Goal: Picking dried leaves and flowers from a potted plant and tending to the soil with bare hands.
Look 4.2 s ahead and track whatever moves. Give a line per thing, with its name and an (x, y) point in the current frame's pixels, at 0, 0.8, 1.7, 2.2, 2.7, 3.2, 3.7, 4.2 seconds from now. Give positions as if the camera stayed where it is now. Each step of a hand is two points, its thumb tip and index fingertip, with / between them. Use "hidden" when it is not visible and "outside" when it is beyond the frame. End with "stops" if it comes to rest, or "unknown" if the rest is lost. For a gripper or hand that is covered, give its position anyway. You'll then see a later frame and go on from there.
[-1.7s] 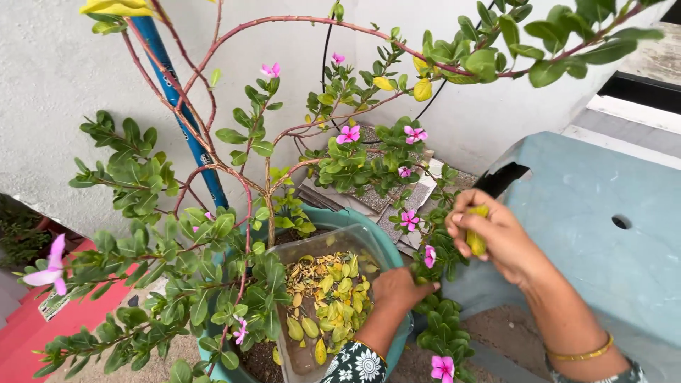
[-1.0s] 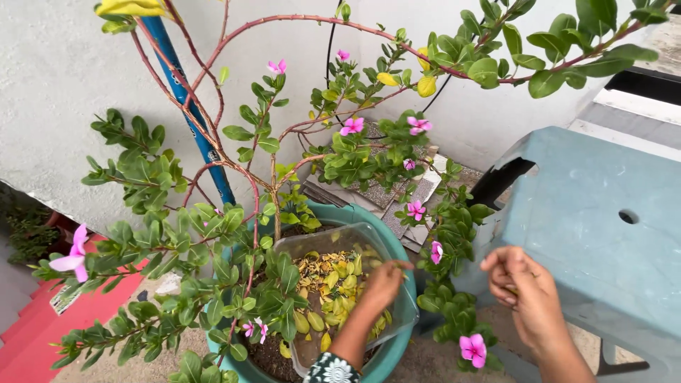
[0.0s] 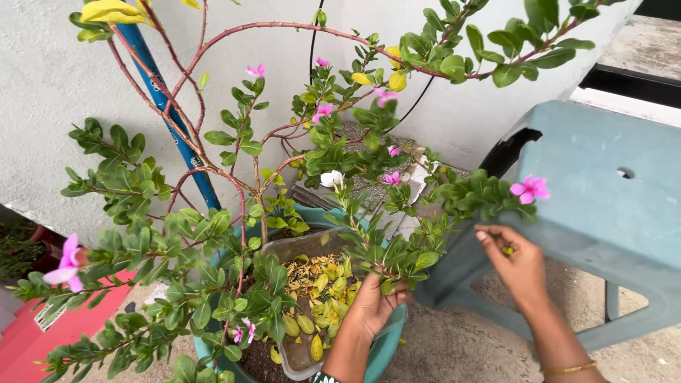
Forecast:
clear plastic container: (317, 301) (317, 301) (317, 301) (317, 301) (317, 301) (325, 305) (344, 287) (333, 295)
handful of yellow leaves: (509, 250) (445, 259) hidden hidden (407, 271) hidden hidden hidden
left hand: (386, 259)/(397, 270) (353, 269)/(373, 266) (334, 266)/(357, 263) (371, 277)/(388, 274) (407, 285)/(419, 292) (346, 276)/(327, 257) (361, 241)/(341, 220) (344, 266)/(336, 245)
right hand: (482, 238)/(481, 226) (428, 258)/(423, 252) (429, 233)/(423, 231) (467, 242)/(459, 252) (408, 256)/(400, 275) (361, 253)/(349, 251) (375, 205)/(369, 199) (359, 191)/(362, 187)

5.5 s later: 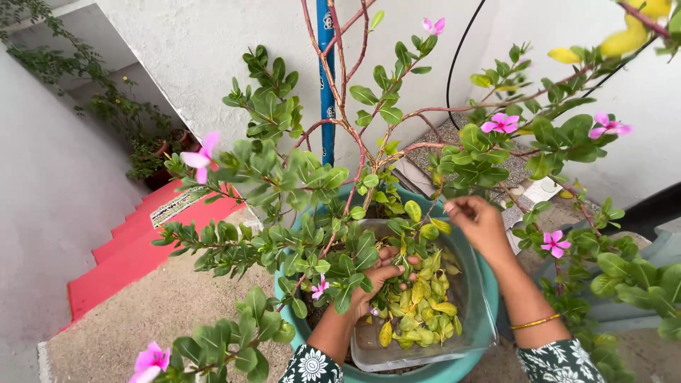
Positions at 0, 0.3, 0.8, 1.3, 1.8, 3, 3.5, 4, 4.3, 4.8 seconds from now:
left hand: (402, 268)/(397, 260) (403, 269)/(409, 252) (412, 271)/(417, 254) (418, 259)/(414, 241) (426, 266)/(421, 245) (407, 262)/(405, 249) (403, 271)/(399, 257) (409, 268)/(407, 254) (406, 266)/(407, 251) (414, 264)/(411, 243)
right hand: (449, 210)/(450, 206) (460, 216)/(465, 214) (435, 232)/(432, 225) (433, 236)/(440, 227) (448, 232)/(449, 226) (431, 244)/(422, 216) (440, 236)/(437, 230) (439, 186)/(439, 168) (441, 187)/(441, 170) (459, 189)/(463, 163)

